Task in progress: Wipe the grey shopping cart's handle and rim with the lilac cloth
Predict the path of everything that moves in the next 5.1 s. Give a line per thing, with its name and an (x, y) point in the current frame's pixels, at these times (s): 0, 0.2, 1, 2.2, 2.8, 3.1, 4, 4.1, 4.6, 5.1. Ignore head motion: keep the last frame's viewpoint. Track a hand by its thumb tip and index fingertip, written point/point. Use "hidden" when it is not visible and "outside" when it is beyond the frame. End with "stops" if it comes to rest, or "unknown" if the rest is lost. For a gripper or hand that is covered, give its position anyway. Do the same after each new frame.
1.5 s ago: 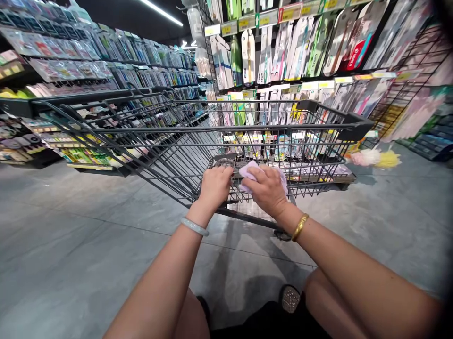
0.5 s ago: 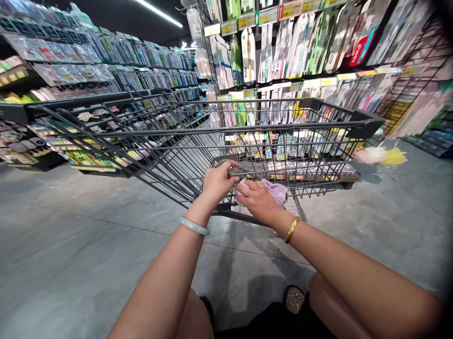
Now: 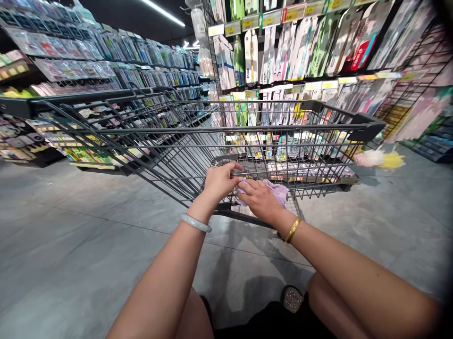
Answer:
lilac cloth: (275, 191) (274, 192) (274, 189) (276, 189) (270, 187) (271, 186) (274, 187) (288, 189) (290, 176) (316, 173)
grey wire shopping cart: (219, 155) (219, 156) (221, 155) (221, 156) (228, 158) (229, 157) (227, 155) (228, 156) (230, 154) (226, 158)
left hand: (241, 178)/(240, 171) (239, 178)/(237, 175) (240, 179)/(234, 179) (241, 180)/(240, 175) (242, 178)/(239, 179) (238, 178)/(239, 179) (254, 179)/(250, 165) (260, 175)/(254, 166) (268, 163)/(255, 169) (266, 168)/(254, 172)
right hand: (243, 198)/(239, 196) (242, 196)/(240, 195) (243, 197)/(241, 195) (247, 192)/(243, 190) (248, 193)/(245, 191) (248, 193)/(245, 192) (261, 190)/(258, 190) (263, 190)/(260, 190) (286, 183)/(284, 179) (306, 177)/(306, 172)

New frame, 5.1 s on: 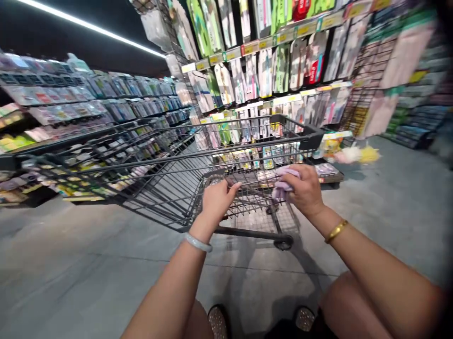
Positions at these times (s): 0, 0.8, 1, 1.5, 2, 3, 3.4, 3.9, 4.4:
lilac cloth: (285, 182) (267, 177) (270, 179) (272, 174) (262, 150) (256, 143) (252, 145) (256, 143) (268, 149)
grey wire shopping cart: (202, 179) (206, 175) (205, 176) (204, 175) (200, 176) (196, 172) (190, 172) (199, 169) (204, 169)
left hand: (239, 184)/(231, 188) (240, 187)/(228, 194) (239, 189)/(228, 193) (245, 156)/(238, 148) (248, 150)/(240, 149) (244, 154)/(237, 150) (243, 155)/(237, 150) (239, 148)/(233, 147) (259, 156)/(253, 144)
right hand: (277, 187)/(276, 182) (262, 192)/(259, 188) (265, 188)/(264, 185) (271, 178)/(264, 174) (269, 162)/(258, 156) (266, 151)/(254, 144) (259, 151)/(249, 143) (267, 149)/(256, 141) (276, 146)/(263, 141)

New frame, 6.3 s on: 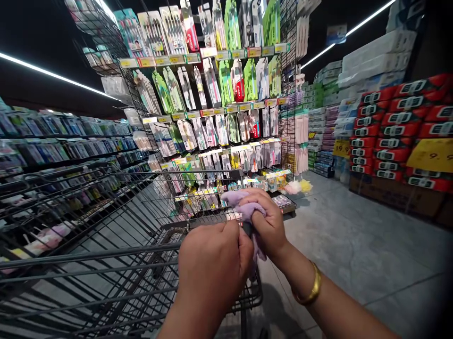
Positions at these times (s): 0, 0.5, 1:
grey wire shopping cart: (149, 250) (166, 250) (166, 255)
left hand: (240, 230)/(236, 250) (237, 232)/(222, 256) (238, 239)/(223, 256)
right hand: (251, 211)/(240, 210) (250, 212)/(242, 203) (252, 205)/(247, 196)

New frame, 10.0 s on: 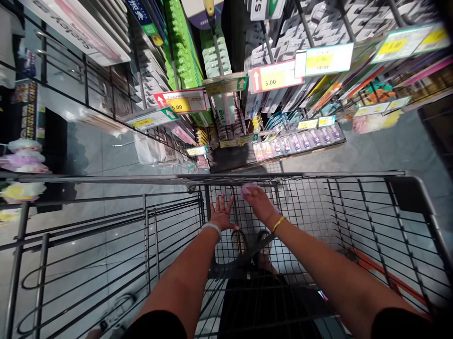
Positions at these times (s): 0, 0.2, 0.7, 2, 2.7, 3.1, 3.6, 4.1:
lilac cloth: (248, 190) (254, 213) (248, 207) (251, 217) (163, 161) (177, 167) (225, 175) (292, 164)
grey wire shopping cart: (219, 254) (219, 254) (219, 254) (219, 254) (160, 324) (186, 286) (178, 300) (177, 298)
left hand: (239, 229)/(230, 198) (239, 229)/(231, 198) (239, 230)/(231, 197) (237, 229)/(231, 198) (68, 180)/(54, 166) (137, 191)/(123, 191) (131, 196)/(115, 202) (130, 193)/(111, 202)
right hand: (250, 204)/(243, 200) (252, 219)/(246, 218) (246, 214)/(238, 212) (257, 219)/(250, 221) (157, 179)/(143, 171) (178, 187)/(157, 176) (231, 192)/(210, 176) (285, 185)/(270, 165)

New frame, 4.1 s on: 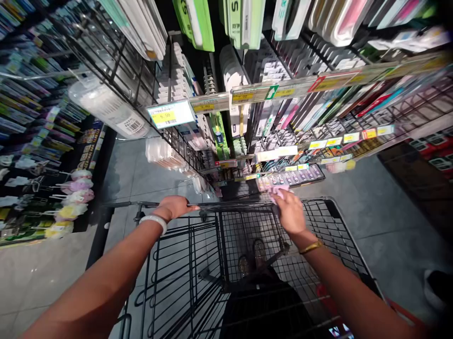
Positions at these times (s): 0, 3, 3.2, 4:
lilac cloth: (277, 194) hidden (285, 289) (309, 299)
grey wire shopping cart: (223, 264) (212, 253) (211, 252) (208, 248)
left hand: (200, 206)/(184, 212) (275, 338)/(269, 318) unknown
right hand: (275, 204)/(267, 194) (286, 296)/(286, 286) (289, 303)/(284, 297) (302, 315)/(293, 306)

